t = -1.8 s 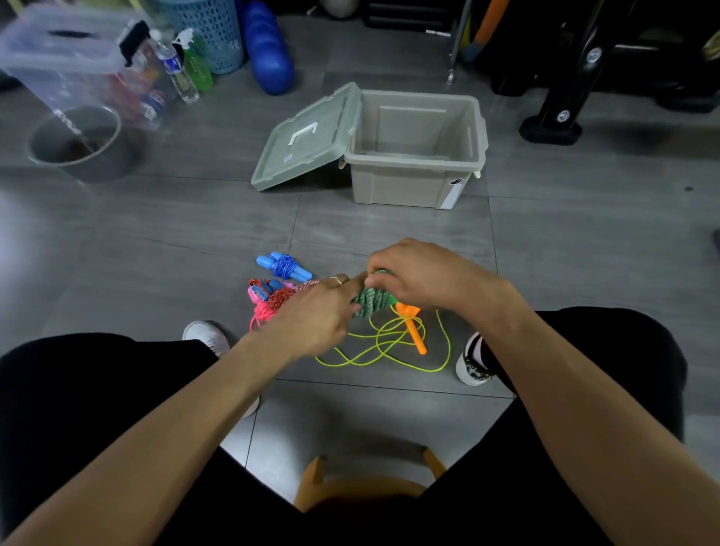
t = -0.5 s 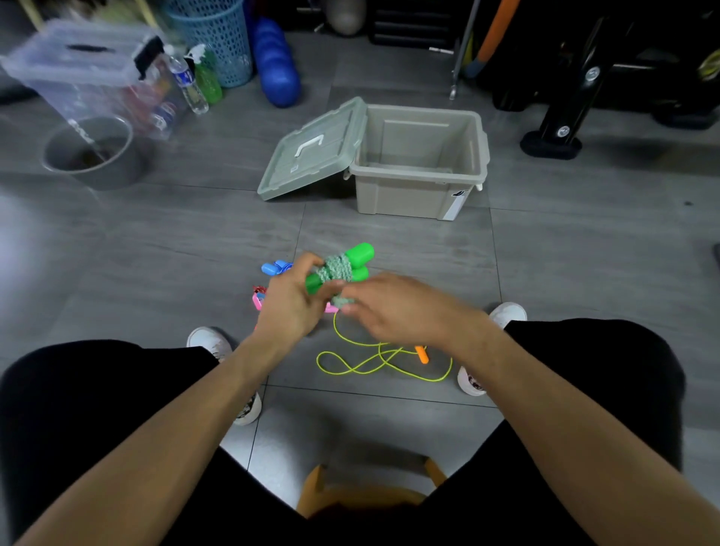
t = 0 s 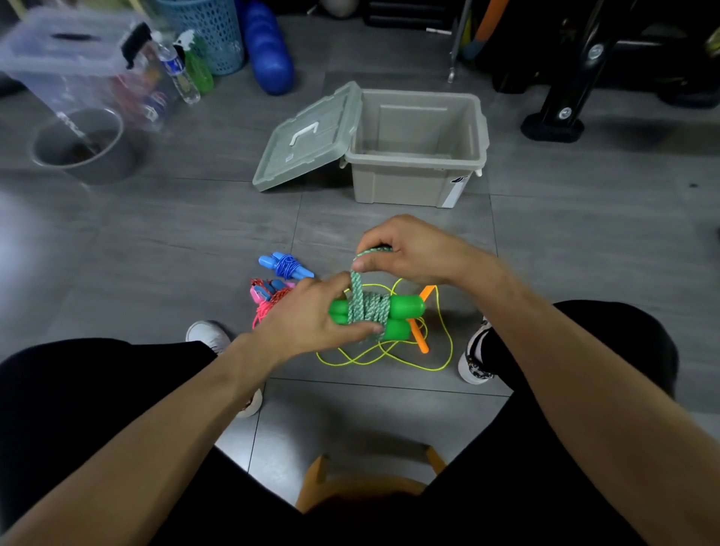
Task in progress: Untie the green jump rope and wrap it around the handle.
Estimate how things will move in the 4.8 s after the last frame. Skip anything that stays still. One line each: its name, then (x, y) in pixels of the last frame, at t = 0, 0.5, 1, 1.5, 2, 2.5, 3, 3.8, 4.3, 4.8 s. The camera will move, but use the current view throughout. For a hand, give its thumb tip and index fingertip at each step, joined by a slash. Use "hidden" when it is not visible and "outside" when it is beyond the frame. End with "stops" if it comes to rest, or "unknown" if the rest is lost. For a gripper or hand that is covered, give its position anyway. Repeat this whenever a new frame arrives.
green jump rope with green handles: (369, 310) (357, 309) (325, 238) (341, 241) (339, 251) (321, 242) (350, 237) (352, 244) (358, 267) (363, 281)
left hand: (376, 326)/(355, 304) (363, 317)/(344, 295) (313, 231)/(311, 253) (344, 243)/(319, 250) (358, 274)/(328, 254) (325, 266)/(301, 246) (352, 264)/(326, 222) (345, 233)/(349, 224) (355, 270)/(347, 274) (343, 265)/(336, 264)
right hand: (349, 267)/(358, 271) (373, 267)/(378, 281) (355, 271)/(365, 287) (369, 238)/(382, 250) (375, 239)/(373, 244) (356, 267)/(354, 273) (360, 224)/(367, 208) (364, 225)/(373, 217) (358, 232)/(353, 234) (362, 242)/(354, 247)

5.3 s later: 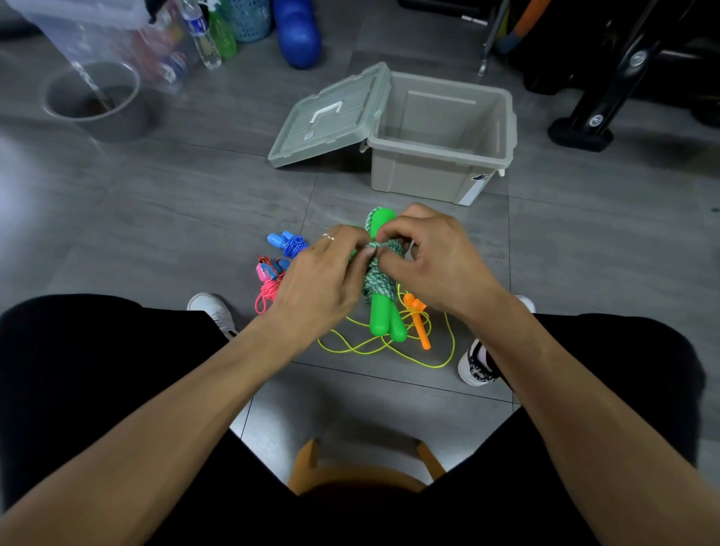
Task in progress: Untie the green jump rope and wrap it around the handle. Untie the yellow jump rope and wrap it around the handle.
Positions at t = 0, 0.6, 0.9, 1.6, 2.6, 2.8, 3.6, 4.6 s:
green jump rope with green handles: (381, 276) (371, 258) (367, 259) (351, 246) (343, 254) (351, 259) (327, 274) (310, 259)
left hand: (364, 243)/(359, 243) (374, 231)/(363, 233) (360, 235)/(360, 240) (351, 227)/(341, 235) (348, 222)/(343, 233) (365, 232)/(364, 246) (337, 256)/(332, 261) (302, 267)/(305, 263)
right hand: (379, 247)/(376, 240) (391, 231)/(379, 226) (385, 227)/(385, 215) (396, 239)/(378, 232) (380, 254)/(390, 265) (377, 255)/(384, 266) (355, 265)/(360, 275) (375, 287)/(372, 289)

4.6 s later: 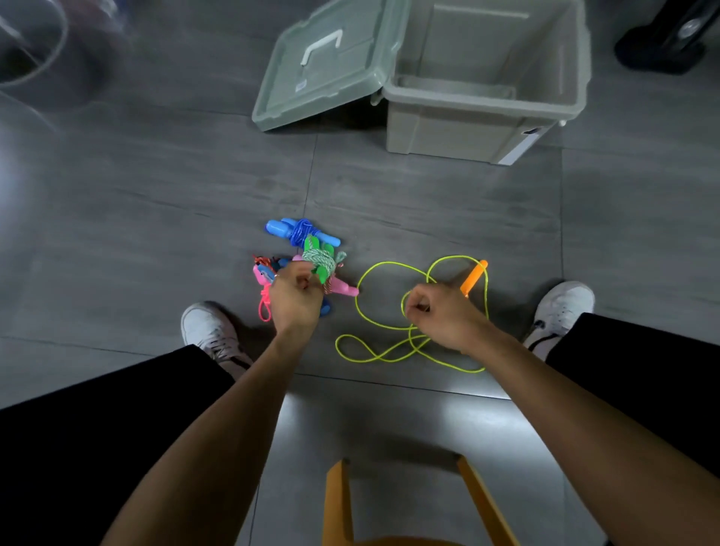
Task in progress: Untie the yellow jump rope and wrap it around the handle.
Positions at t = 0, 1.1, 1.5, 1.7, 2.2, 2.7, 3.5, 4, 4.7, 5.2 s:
yellow jump rope with orange handles: (412, 321) (441, 313) (441, 329) (430, 330) (432, 343) (406, 309) (400, 308) (399, 310) (397, 273) (417, 295)
left hand: (311, 278)/(314, 272) (469, 300)/(459, 292) (459, 343)/(464, 316) (425, 338)/(412, 309) (427, 353)/(429, 331) (335, 286)/(335, 301) (364, 289)/(375, 299) (338, 298)/(361, 302) (332, 258)/(349, 259) (426, 329)/(436, 311)
right hand: (409, 309)/(405, 312) (543, 337)/(538, 335) (476, 353)/(469, 323) (464, 363)/(460, 348) (452, 346)/(452, 288) (435, 293)/(429, 309) (435, 333)/(428, 349) (473, 277)/(463, 285) (450, 327)/(447, 352) (444, 306)/(436, 323)

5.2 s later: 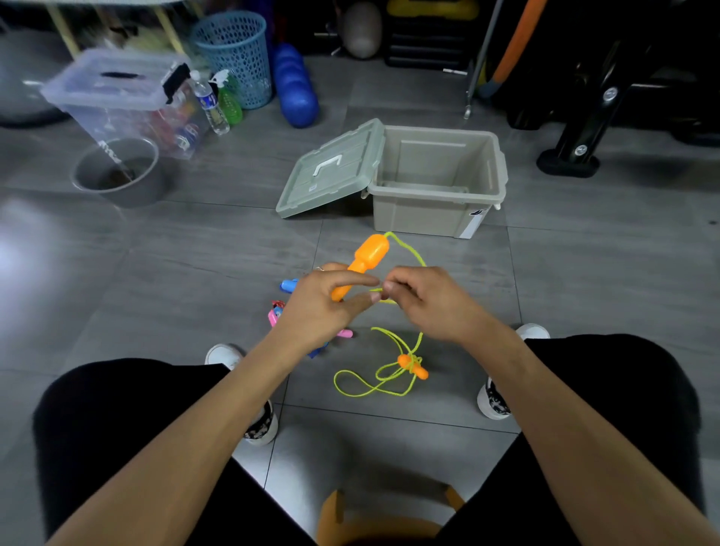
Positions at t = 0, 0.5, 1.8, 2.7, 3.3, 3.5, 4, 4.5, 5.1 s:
yellow jump rope with orange handles: (382, 295) (374, 291) (369, 303) (396, 326) (404, 317) (386, 318) (405, 328) (384, 327) (393, 327)
left hand: (377, 291)/(382, 279) (336, 259)/(340, 265) (371, 301)/(371, 286) (360, 311)/(361, 302) (342, 305)/(344, 315) (372, 312)/(370, 305) (372, 282)/(381, 283) (335, 311)/(341, 313) (359, 272)/(368, 278)
right hand: (389, 282)/(387, 295) (403, 321)/(399, 333) (398, 272)/(397, 279) (398, 276)/(393, 291) (416, 291)/(412, 303) (406, 280)/(404, 293) (409, 285)/(400, 301) (417, 281)/(411, 293) (418, 312)/(407, 314)

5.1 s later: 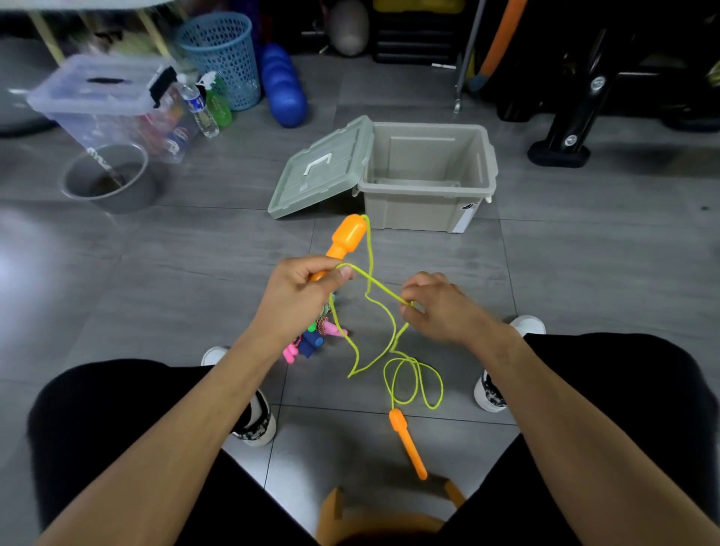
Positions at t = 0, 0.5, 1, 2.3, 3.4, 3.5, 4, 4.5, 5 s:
yellow jump rope with orange handles: (382, 323) (367, 321) (365, 327) (369, 333) (367, 311) (377, 310) (367, 319) (367, 333) (368, 316)
left hand: (345, 269)/(354, 275) (343, 285)/(346, 300) (367, 306)/(368, 298) (322, 303)/(328, 311) (340, 262)/(342, 262) (330, 260)/(332, 262) (370, 295)/(370, 292) (336, 314)/(337, 310) (368, 294)/(373, 290)
right hand: (408, 308)/(398, 309) (375, 302)/(376, 311) (377, 290)/(374, 310) (404, 287)/(400, 298) (400, 308)/(397, 330) (405, 308)/(402, 325) (382, 287)/(382, 301) (392, 278)/(388, 290) (385, 288)/(380, 302)

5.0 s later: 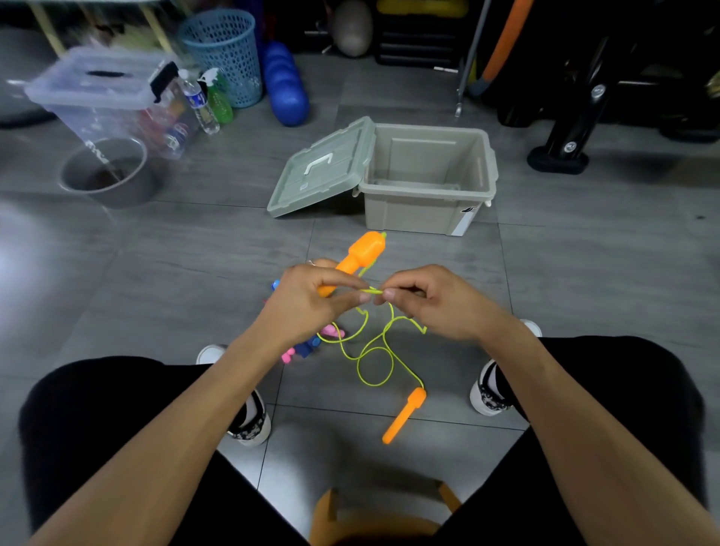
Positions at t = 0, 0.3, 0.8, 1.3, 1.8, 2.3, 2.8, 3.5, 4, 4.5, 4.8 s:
yellow jump rope with orange handles: (369, 317) (369, 301) (378, 325) (359, 311) (363, 311) (364, 285) (358, 309) (360, 304) (382, 312) (332, 291) (334, 284)
left hand: (370, 295)/(375, 291) (326, 251)/(331, 252) (372, 301)/(374, 296) (317, 283)/(320, 289) (369, 285)/(366, 279) (313, 240)/(321, 244) (375, 304)/(375, 293) (354, 301)/(346, 293) (379, 305)/(376, 303) (310, 249)/(321, 255) (321, 259)/(333, 267)
right hand: (387, 289)/(381, 303) (406, 305)/(399, 321) (380, 287)/(374, 303) (408, 282)/(398, 298) (393, 288)/(387, 306) (413, 306)/(405, 319) (384, 283)/(382, 296) (385, 290)/(384, 304) (385, 296)/(388, 311) (396, 304)/(399, 292) (373, 305)/(378, 271)

